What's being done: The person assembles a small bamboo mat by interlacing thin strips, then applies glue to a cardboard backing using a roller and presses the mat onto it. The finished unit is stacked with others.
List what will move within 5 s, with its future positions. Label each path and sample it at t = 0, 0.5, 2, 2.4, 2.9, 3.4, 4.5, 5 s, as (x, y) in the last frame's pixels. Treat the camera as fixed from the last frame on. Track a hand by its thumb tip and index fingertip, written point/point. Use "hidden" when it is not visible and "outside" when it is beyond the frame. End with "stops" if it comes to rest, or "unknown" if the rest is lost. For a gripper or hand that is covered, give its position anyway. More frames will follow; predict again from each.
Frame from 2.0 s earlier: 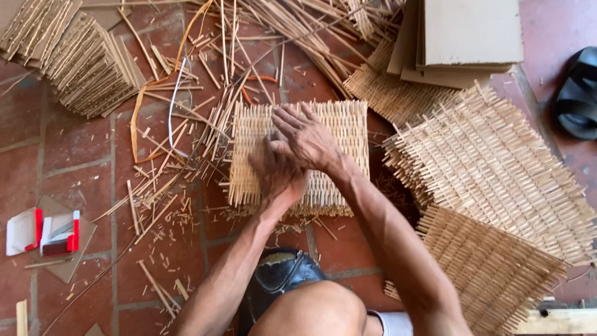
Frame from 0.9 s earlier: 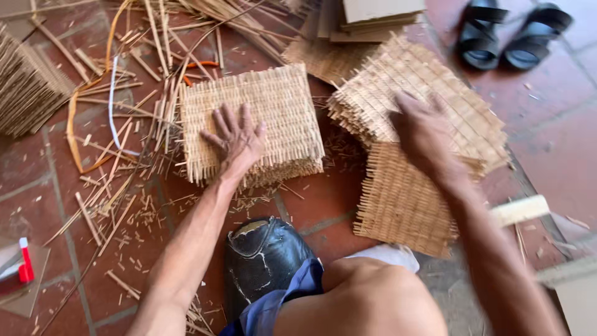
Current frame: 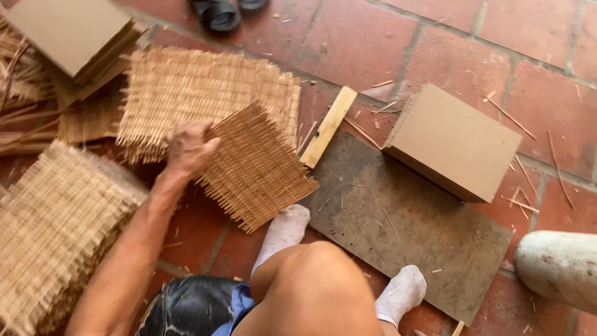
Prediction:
small woven bamboo mat: (254, 166) (263, 184) (378, 224) stops
flat wooden block: (328, 127) (328, 127) (350, 168) (376, 226) (376, 228) stops
thin flat bamboo stick: (458, 329) (458, 329) (441, 324) (458, 322) (479, 306) (483, 258) (449, 214) (444, 208)
left hand: (214, 140)/(210, 128) (191, 178)/(195, 170) (326, 173)/(325, 166) (363, 234)/(376, 221) (363, 242)/(376, 223) (368, 261)/(381, 239) (365, 263)/(383, 248) (366, 263)/(385, 249)
right hand: (411, 314)/(415, 311) outside (429, 322)/(439, 312) (440, 319)/(435, 308) (450, 300)/(442, 294) (453, 257)/(449, 248) (422, 216)/(418, 212) (419, 212)/(413, 208)

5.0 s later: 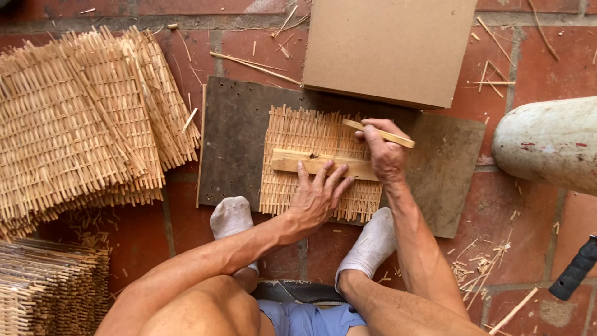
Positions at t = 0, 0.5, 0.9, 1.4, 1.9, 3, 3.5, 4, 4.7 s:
thin flat bamboo stick: (379, 133) (361, 133) (361, 129) (335, 118) (333, 120) (338, 120) (367, 121) (379, 124) (365, 130)
right hand: (370, 126)/(364, 122) (351, 129)/(346, 127) (351, 124)/(346, 120) (325, 113)/(321, 109) (324, 115)/(318, 111) (330, 115)/(325, 113) (356, 114)/(351, 109) (371, 118)/(365, 115) (356, 126)/(352, 123)

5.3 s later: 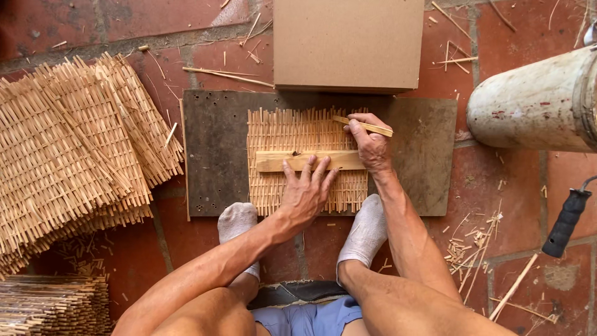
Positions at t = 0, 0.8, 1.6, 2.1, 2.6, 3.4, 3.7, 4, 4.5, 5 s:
thin flat bamboo stick: (363, 125) (359, 125) (364, 114) (355, 122) (392, 115) (388, 129) (370, 128) (368, 127) (382, 122) (359, 126)
left hand: (321, 191)/(335, 168) (321, 191)/(335, 168) (323, 187)/(337, 166) (322, 192)/(335, 168) (322, 189)/(335, 167) (331, 197)/(339, 177) (333, 197)/(339, 175) (335, 199)/(340, 177) (335, 193)/(342, 173) (337, 195)/(340, 173)
right hand: (353, 120)/(350, 116) (352, 119)/(346, 115) (356, 110)/(349, 108) (344, 117)/(339, 115) (383, 108)/(377, 105) (377, 122)/(373, 122) (359, 121)/(355, 121) (356, 121)/(354, 120) (371, 116)/(365, 118) (347, 119)/(344, 119)

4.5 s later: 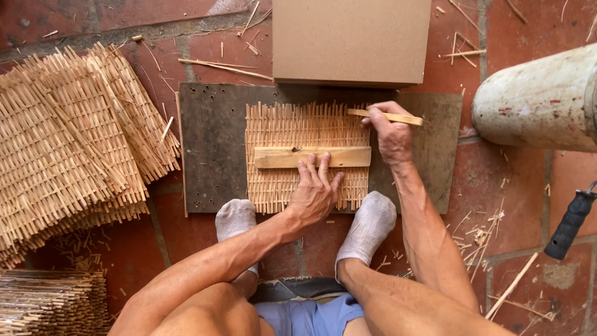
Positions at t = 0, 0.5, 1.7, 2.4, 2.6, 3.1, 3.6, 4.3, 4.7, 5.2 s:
thin flat bamboo stick: (385, 117) (362, 120) (376, 102) (379, 207) (387, 205) (387, 205) (381, 202) (378, 200) (352, 199) (342, 194)
left hand: (336, 188)/(342, 168) (338, 190)/(341, 168) (340, 185)/(346, 164) (313, 164)/(329, 156) (315, 172)/(328, 156) (313, 176)/(326, 158) (313, 173)/(328, 156) (314, 169)/(330, 156) (317, 164)/(330, 158) (319, 159)/(313, 160)
right hand: (374, 110)/(367, 112) (349, 113)/(346, 113) (367, 92)/(361, 94) (367, 204)/(365, 205) (374, 200)/(371, 202) (374, 199)/(372, 201) (371, 197)/(370, 199) (362, 199)/(360, 197) (334, 197)/(335, 198) (321, 194)/(323, 196)

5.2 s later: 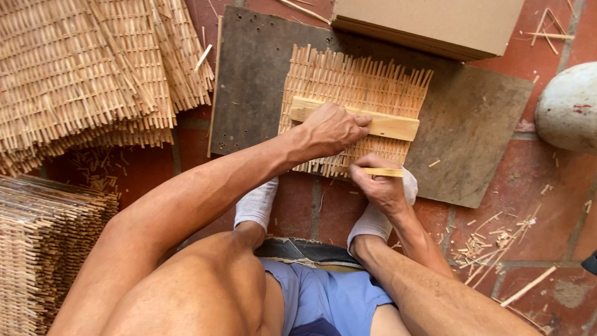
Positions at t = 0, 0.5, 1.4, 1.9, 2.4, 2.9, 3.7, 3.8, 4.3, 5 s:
flat wooden block: (354, 119) (356, 120) (356, 121) (351, 123) (348, 124) (347, 123) (343, 123) (341, 124) (337, 126) (352, 106)
thin flat bamboo stick: (373, 172) (338, 166) (317, 164) (396, 189) (383, 182) (375, 181) (447, 190) (430, 192) (414, 192) (448, 177)
left hand: (354, 130)/(346, 131) (367, 130)/(364, 123) (371, 127)/(350, 129) (350, 128)/(357, 130) (343, 146)/(363, 132) (344, 142)/(364, 132) (347, 162)/(361, 130) (345, 170)/(357, 133) (345, 176)/(354, 135) (353, 122)/(354, 116)
right hand: (351, 168)/(352, 169) (325, 163)/(326, 166) (305, 163)/(306, 162) (381, 182)/(379, 181) (365, 175)/(365, 174) (356, 177)/(355, 176) (434, 177)/(430, 179) (418, 185)/(415, 186) (403, 185)/(401, 184) (436, 168)/(432, 168)

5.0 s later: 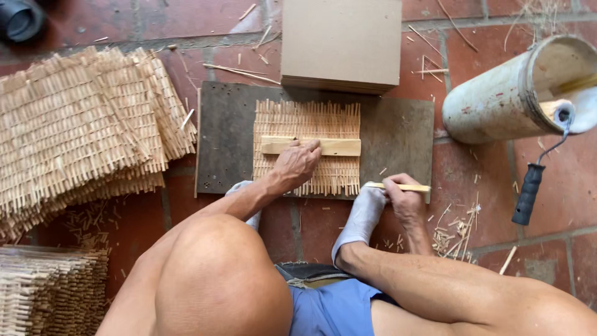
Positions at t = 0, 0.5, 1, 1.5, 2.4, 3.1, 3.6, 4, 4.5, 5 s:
flat wooden block: (311, 146) (308, 152) (310, 159) (313, 155) (314, 158) (315, 157) (315, 157) (314, 156) (266, 142) (203, 176)
thin flat bamboo stick: (398, 187) (334, 121) (337, 130) (320, 125) (318, 130) (310, 125) (310, 122) (389, 145) (416, 241) (352, 124)
left hand: (313, 157)/(314, 154) (311, 170)/(316, 149) (312, 181)/(321, 160) (316, 178)/(319, 155) (315, 182)/(321, 160) (314, 180)/(320, 158) (314, 179)/(320, 158) (310, 169)/(317, 150) (252, 159)/(252, 150) (273, 172)/(261, 142)
right hand: (387, 181)/(384, 183) (323, 118)/(320, 115) (327, 125)/(323, 124) (311, 121)/(307, 121) (309, 126)/(304, 125) (299, 121)/(295, 119) (299, 118)/(294, 117) (379, 138)/(376, 140) (402, 233)/(403, 243) (340, 119)/(337, 116)

